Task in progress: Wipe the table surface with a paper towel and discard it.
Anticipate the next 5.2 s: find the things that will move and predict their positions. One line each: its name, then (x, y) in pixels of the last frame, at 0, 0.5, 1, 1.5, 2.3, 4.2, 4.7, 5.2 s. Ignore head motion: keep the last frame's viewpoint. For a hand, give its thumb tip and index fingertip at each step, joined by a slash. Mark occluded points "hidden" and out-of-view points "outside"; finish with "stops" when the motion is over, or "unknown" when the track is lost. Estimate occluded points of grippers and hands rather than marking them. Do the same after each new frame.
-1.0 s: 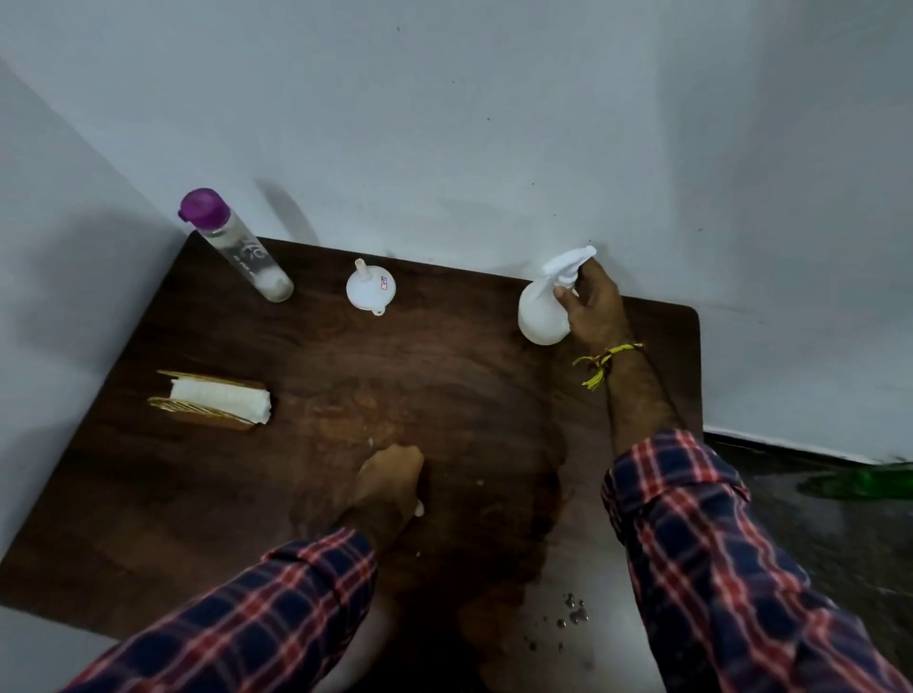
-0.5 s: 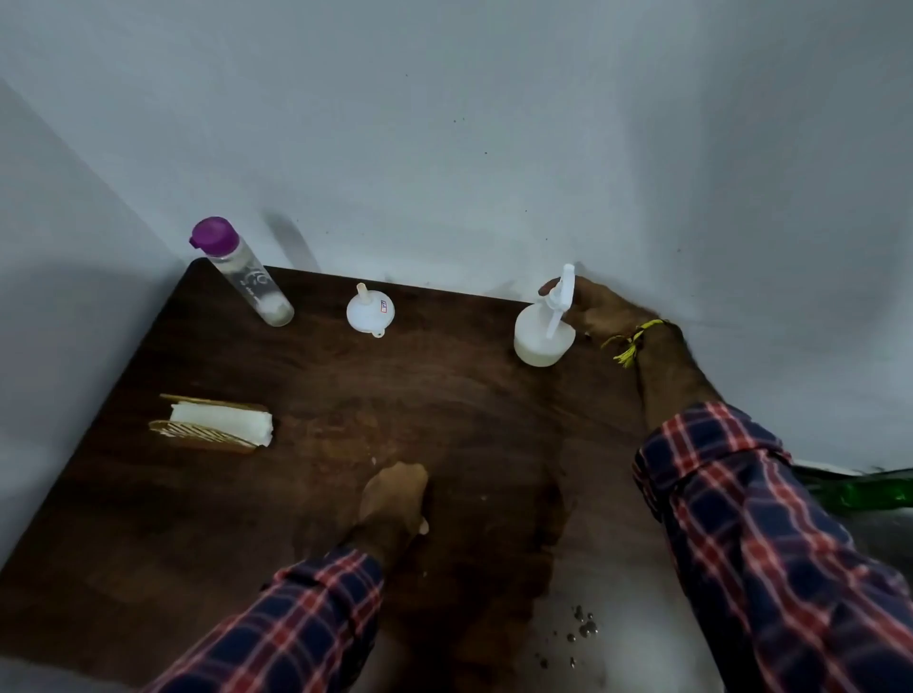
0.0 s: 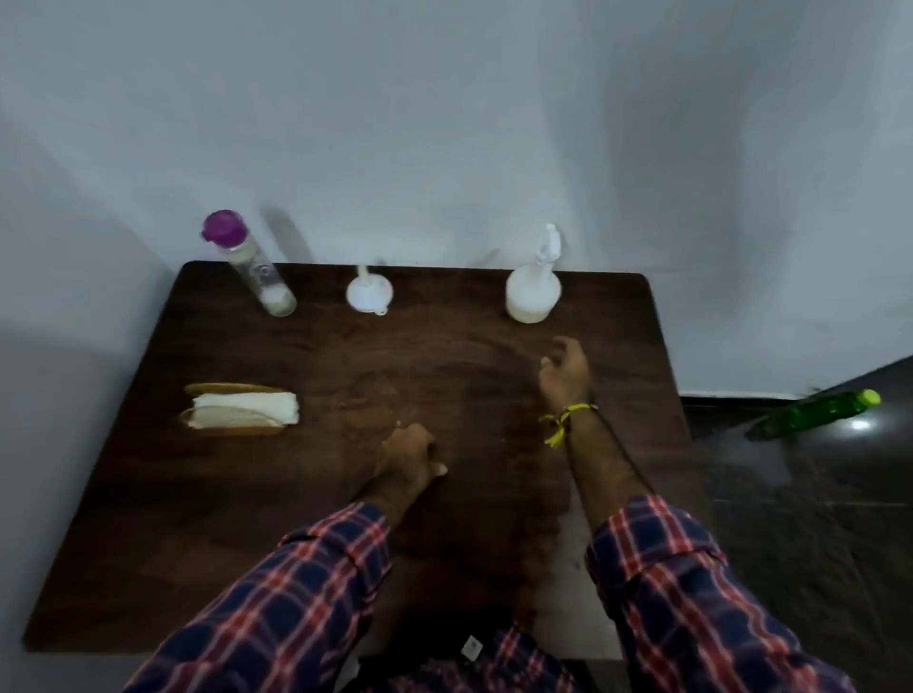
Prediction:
folded white paper towel: hidden hidden hidden (266, 403) (312, 401) hidden (392, 559) (475, 514)
left hand: (445, 464)/(436, 442) (277, 532)/(224, 470) (286, 540)/(234, 472) (285, 540)/(234, 472) (296, 514)/(229, 467) (304, 469)/(282, 447) (330, 526)/(311, 486) (376, 499)/(363, 463)
right hand: (544, 367)/(549, 346) (324, 429)/(326, 422) (280, 396)/(287, 392) (269, 401)/(275, 399) (339, 378)/(334, 371) unknown

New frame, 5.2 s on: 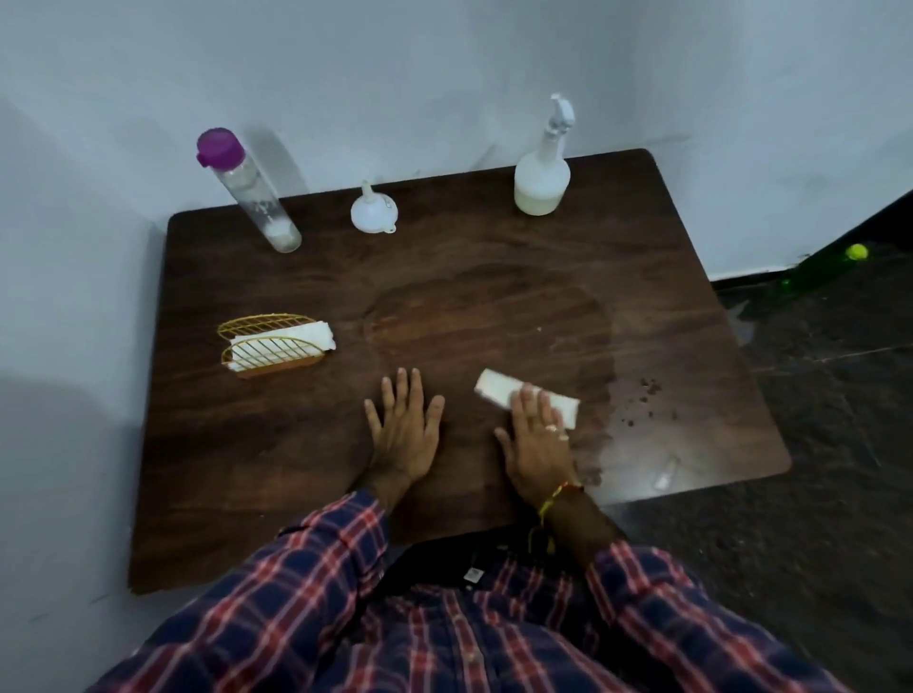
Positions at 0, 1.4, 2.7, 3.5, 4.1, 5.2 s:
folded white paper towel: (528, 399) (477, 291) (562, 393) (579, 367) (583, 363) (742, 298)
left hand: (435, 399)/(412, 372) (419, 383)/(397, 358) (533, 406)/(514, 371) (558, 406)/(527, 375) (553, 396)/(539, 351) (724, 321)/(669, 256)
right hand: (499, 428)/(519, 410) (454, 330)/(467, 311) (544, 444)/(548, 414) (614, 363)/(613, 339) (618, 362)/(619, 349) (753, 298)/(760, 291)

